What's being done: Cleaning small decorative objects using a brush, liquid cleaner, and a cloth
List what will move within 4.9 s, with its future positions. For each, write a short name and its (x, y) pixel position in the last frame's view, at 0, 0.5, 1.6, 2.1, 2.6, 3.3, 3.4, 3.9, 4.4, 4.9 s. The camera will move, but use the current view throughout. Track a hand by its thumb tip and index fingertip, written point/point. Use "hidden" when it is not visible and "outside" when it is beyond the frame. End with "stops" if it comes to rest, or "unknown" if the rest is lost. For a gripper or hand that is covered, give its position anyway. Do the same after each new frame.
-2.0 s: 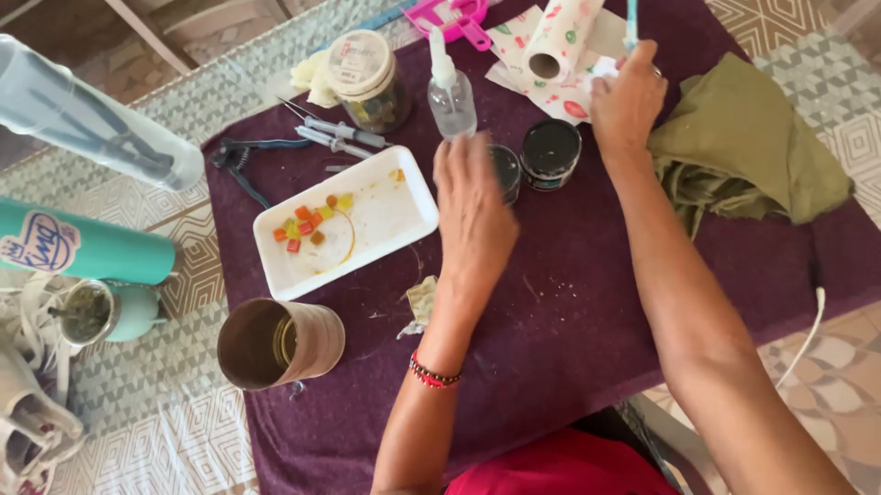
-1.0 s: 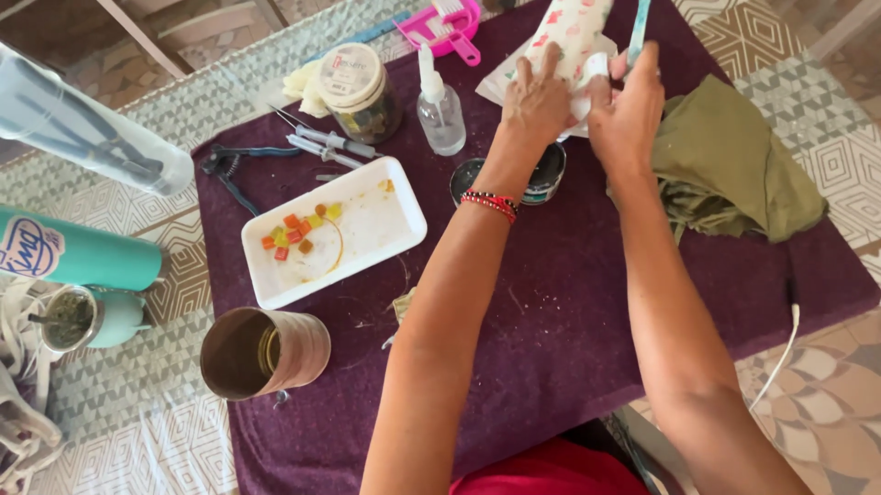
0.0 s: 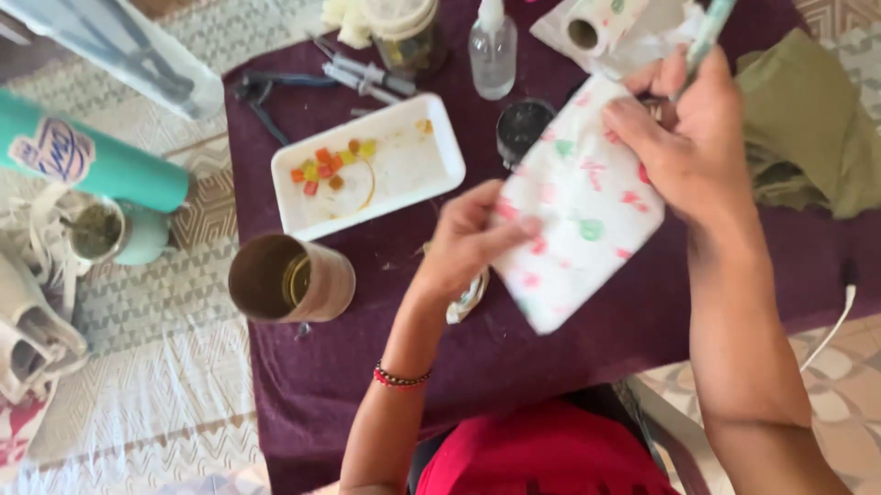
teal-handled paintbrush: (708, 34) (473, 197) (473, 208) (474, 202) (479, 208) (487, 212) stops
printed paper towel sheet: (578, 203) (420, 185) (459, 196) (456, 185) (466, 191) (462, 193) stops
clear pump bottle with white top: (493, 48) (493, 48) (478, 32) (552, 253) (544, 260) (548, 252) (548, 250) (572, 274) (553, 234) (557, 246)
left hand: (538, 230)/(529, 215) (450, 203)/(445, 199) (484, 225)/(455, 177) (486, 221)/(467, 188) (491, 245)/(475, 195) (488, 255)/(476, 197) (488, 256)/(476, 196) (491, 260)/(477, 195) stops
right hand: (614, 101)/(668, 87) (485, 229)/(469, 229) (458, 28)/outside (522, 230)/(514, 195) (503, 233)/(492, 222) (508, 221)/(498, 215) (510, 221)/(499, 215) (521, 246)/(517, 247) (510, 206)/(503, 202) (514, 219)/(506, 217)

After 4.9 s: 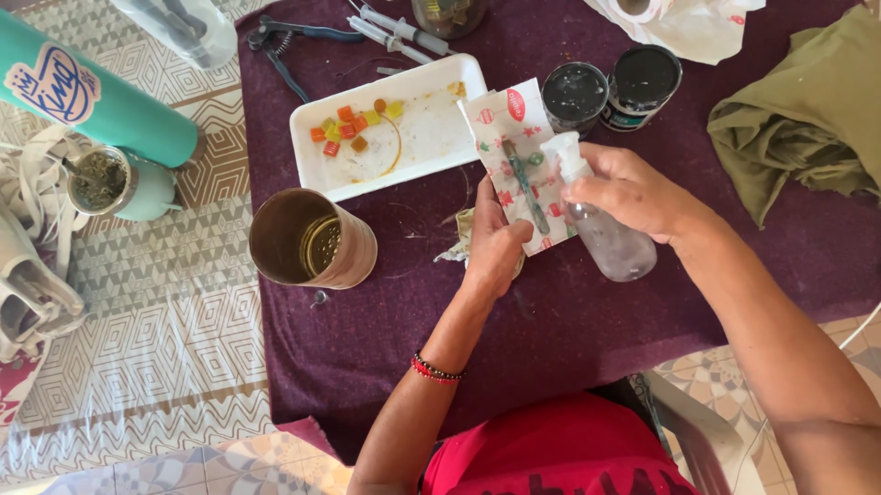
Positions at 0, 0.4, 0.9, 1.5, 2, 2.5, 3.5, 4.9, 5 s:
teal-handled paintbrush: (526, 186) (524, 185) (524, 184) (523, 183) (525, 185) (518, 176) (496, 162) hidden hidden
printed paper towel sheet: (518, 165) (516, 161) (516, 162) (515, 164) (527, 167) (528, 169) (479, 141) (528, 120) (519, 124)
clear pump bottle with white top: (606, 223) (611, 251) (608, 228) (601, 222) (628, 198) (538, 6) (535, 30) stops
left hand: (528, 239)/(514, 165) (526, 237)/(511, 166) (527, 239)/(511, 166) (525, 237)/(512, 169) (528, 234)/(517, 170) (545, 210)/(512, 173) (485, 188)/(479, 164) (502, 168)/(501, 154) (512, 168)/(504, 142)
right hand: (563, 192)/(553, 189) (565, 220)/(556, 224) (568, 204)/(557, 201) (560, 193)/(551, 191) (597, 170)/(576, 134) outside (506, 208)/(518, 178) (526, 156)/(528, 128) (510, 142)/(517, 101)

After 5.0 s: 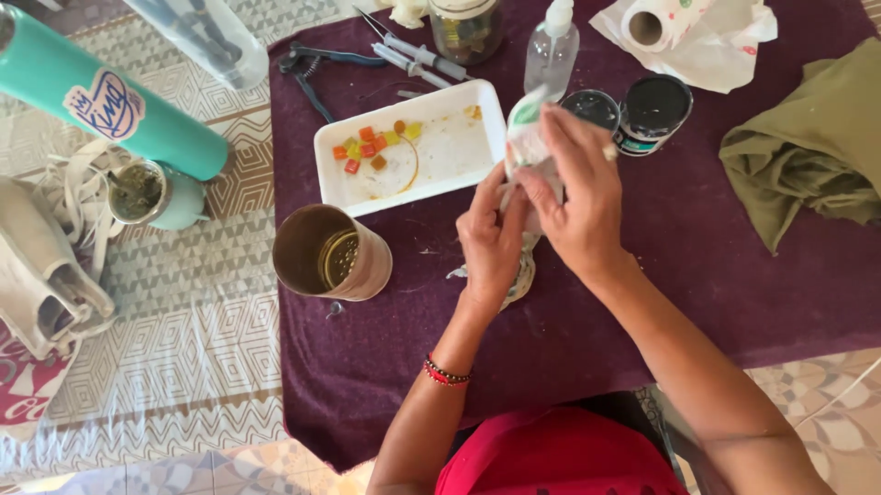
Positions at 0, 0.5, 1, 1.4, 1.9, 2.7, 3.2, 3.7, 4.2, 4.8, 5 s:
teal-handled paintbrush: hidden hidden hidden hidden hidden (518, 223) (522, 150) (523, 161) (526, 166) (533, 165) (533, 163)
printed paper towel sheet: (530, 148) (546, 169) (538, 193) (541, 205) (550, 214) (501, 187) (509, 197) (512, 220) (507, 219) (509, 225) (505, 232)
left hand: (523, 189)/(516, 164) (542, 198)/(530, 190) (533, 197)/(530, 205) (534, 196)/(519, 144) (531, 197)/(531, 149) (466, 185)/(451, 177) (488, 174)/(479, 158) (491, 197)/(486, 171) (494, 200)/(487, 192) (492, 198)/(498, 197) (496, 199)/(498, 207)
right hand: (521, 166)/(527, 127) (552, 156)/(543, 145) (543, 159)/(534, 166) (533, 164)/(536, 167) (531, 169)/(537, 156) (515, 222)/(522, 222) (532, 134)/(527, 152) (537, 131)/(526, 143) (537, 143)/(526, 149) (545, 141)/(535, 149) (547, 140)/(536, 148)

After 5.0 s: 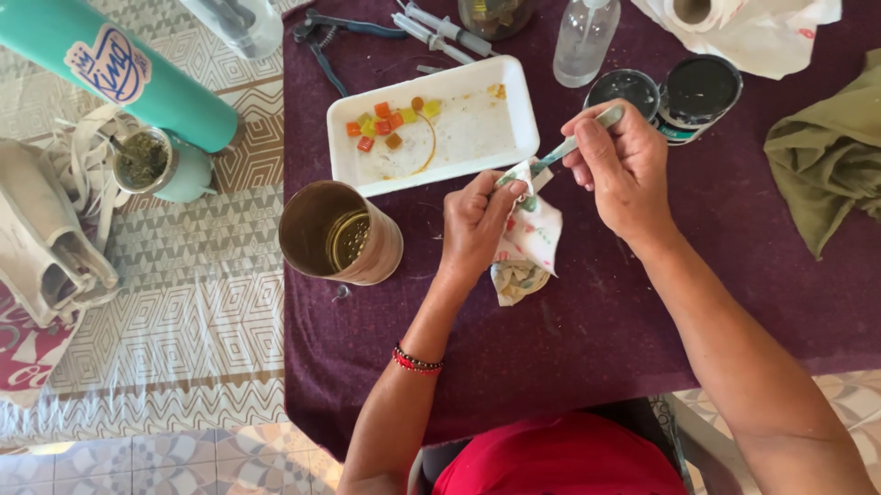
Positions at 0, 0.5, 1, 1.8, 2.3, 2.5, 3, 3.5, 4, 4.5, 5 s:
teal-handled paintbrush: (566, 147) (573, 140) (573, 141) (552, 134) (550, 151) (563, 147) (555, 151) (569, 152) (629, 115) (561, 134) (564, 134)
printed paper towel sheet: (529, 220) (532, 216) (527, 217) (509, 142) (516, 182) (527, 189) (532, 198) (545, 205) (512, 181) (509, 156) (505, 164)
left hand: (521, 185)/(523, 193) (521, 189)/(535, 187) (510, 176)/(510, 204) (514, 189)/(471, 123) (500, 170)/(504, 167) (515, 178)/(520, 191) (521, 184)/(522, 160) (532, 196)/(530, 159) (496, 172)/(496, 155) (501, 208)/(511, 144) (502, 171)/(509, 155)
right hand: (585, 122)/(570, 130) (598, 109)/(582, 118) (601, 110)/(587, 121) (591, 114)/(580, 118) (571, 130)/(557, 139) (590, 120)/(570, 132) (572, 129)/(561, 139) (603, 113)/(580, 133) (690, 79)/(658, 100) (602, 104)/(587, 113) (604, 111)/(589, 119)

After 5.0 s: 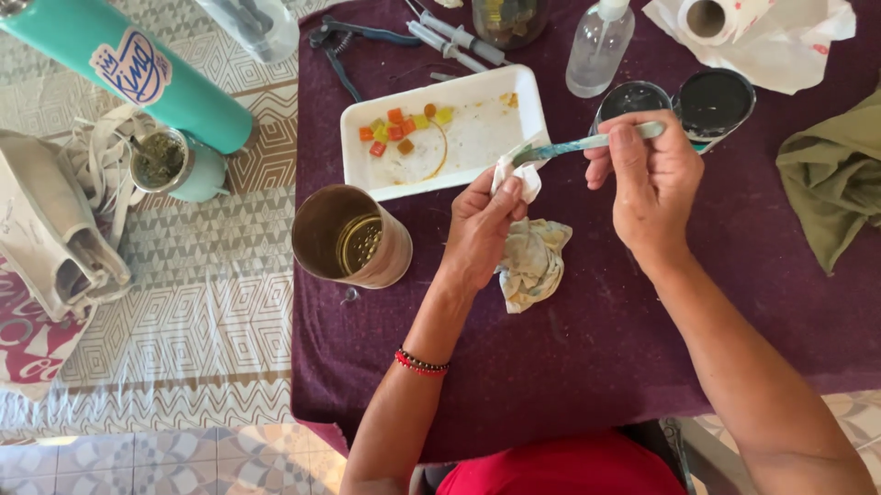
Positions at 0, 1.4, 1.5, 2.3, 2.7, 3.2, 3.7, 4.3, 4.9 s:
teal-handled paintbrush: (581, 144) (508, 210) (518, 201) (535, 186) (546, 171) (544, 167) (550, 155) (544, 168) (538, 182)
printed paper towel sheet: (519, 172) (488, 169) (473, 160) (493, 182) (487, 177) (482, 177) (487, 158) (500, 174) (497, 176)
left hand: (516, 179)/(523, 164) (474, 169)/(481, 164) (469, 167)/(468, 147) (488, 169)/(498, 183) (496, 168)/(492, 178) (471, 161)/(487, 173) (466, 164)/(491, 155) (493, 175)/(485, 161) (498, 178)/(492, 165)
right hand: (622, 123)/(606, 129) (502, 251)/(512, 230) (515, 212)/(531, 197) (534, 187)/(535, 185) (564, 164)/(561, 159) (559, 169)/(554, 157) (562, 155)/(557, 147) (557, 165)/(550, 164) (552, 185)/(543, 198)

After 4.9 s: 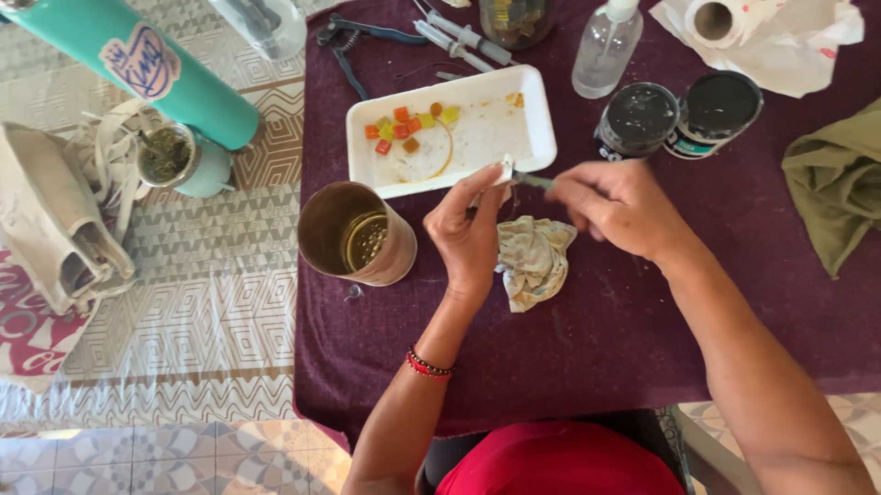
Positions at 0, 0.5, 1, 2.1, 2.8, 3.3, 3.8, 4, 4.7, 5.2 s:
teal-handled paintbrush: (544, 183) (540, 187) (533, 198) (534, 171) (551, 185) (539, 190) (613, 119) (583, 133) (553, 173) (563, 152)
printed paper towel sheet: (502, 176) (492, 182) (485, 181) (488, 162) (487, 158) (519, 165) (547, 187) (550, 181) (511, 181) (516, 172)
left hand: (503, 178)/(498, 165) (492, 172)/(496, 172) (481, 172)/(483, 175) (481, 166)/(482, 154) (480, 165)/(472, 136) (504, 177)/(510, 158) (553, 220)/(547, 171) (552, 209)/(545, 168) (520, 186)/(514, 185) (512, 167)/(515, 153)
right hand: (557, 185)/(548, 198) (545, 189)/(542, 201) (530, 205)/(531, 225) (541, 185)/(532, 167) (569, 190)/(545, 177) (537, 194)/(522, 190) (547, 191)/(576, 146) (543, 193)/(556, 155) (538, 186)/(527, 175) (543, 177)/(543, 160)

